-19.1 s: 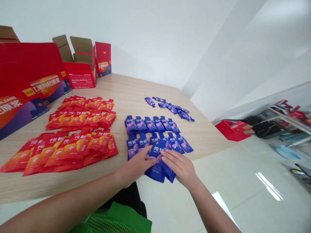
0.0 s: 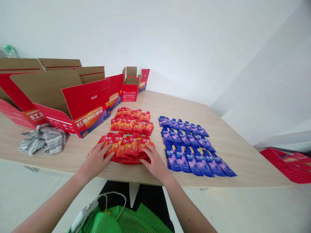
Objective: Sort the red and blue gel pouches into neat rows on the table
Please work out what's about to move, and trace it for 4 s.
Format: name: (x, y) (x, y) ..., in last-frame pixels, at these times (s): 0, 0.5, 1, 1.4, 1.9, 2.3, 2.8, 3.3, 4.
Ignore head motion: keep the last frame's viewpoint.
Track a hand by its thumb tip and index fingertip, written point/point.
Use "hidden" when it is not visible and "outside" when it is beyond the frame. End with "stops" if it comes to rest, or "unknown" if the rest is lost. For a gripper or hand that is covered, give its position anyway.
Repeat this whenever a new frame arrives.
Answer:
left hand: (111, 154)/(113, 148) (111, 136)/(109, 128) (121, 130)/(119, 123) (122, 125)/(120, 118) (125, 127)/(123, 122) (115, 126)/(113, 121) (108, 152)/(105, 144) (130, 162)/(132, 147) (134, 162)/(137, 150)
right hand: (141, 159)/(141, 149) (148, 145)/(150, 138) (142, 131)/(143, 126) (142, 133)/(142, 127) (142, 133)/(143, 127) (143, 132)/(146, 124) (139, 157)/(141, 148) (141, 158)/(144, 149) (145, 159)/(145, 150)

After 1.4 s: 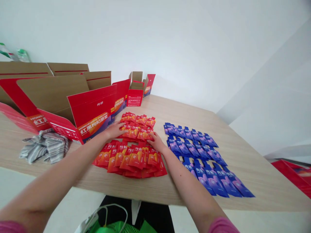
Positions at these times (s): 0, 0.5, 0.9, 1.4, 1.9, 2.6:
left hand: (127, 131)/(125, 124) (129, 134)/(128, 128) (120, 133)/(118, 127) (111, 162)/(108, 152) (135, 175)/(138, 158) (139, 176)/(143, 161)
right hand: (147, 141)/(147, 134) (147, 141)/(148, 134) (149, 140)/(151, 131) (144, 169)/(146, 159) (147, 170)/(149, 159) (151, 172)/(151, 160)

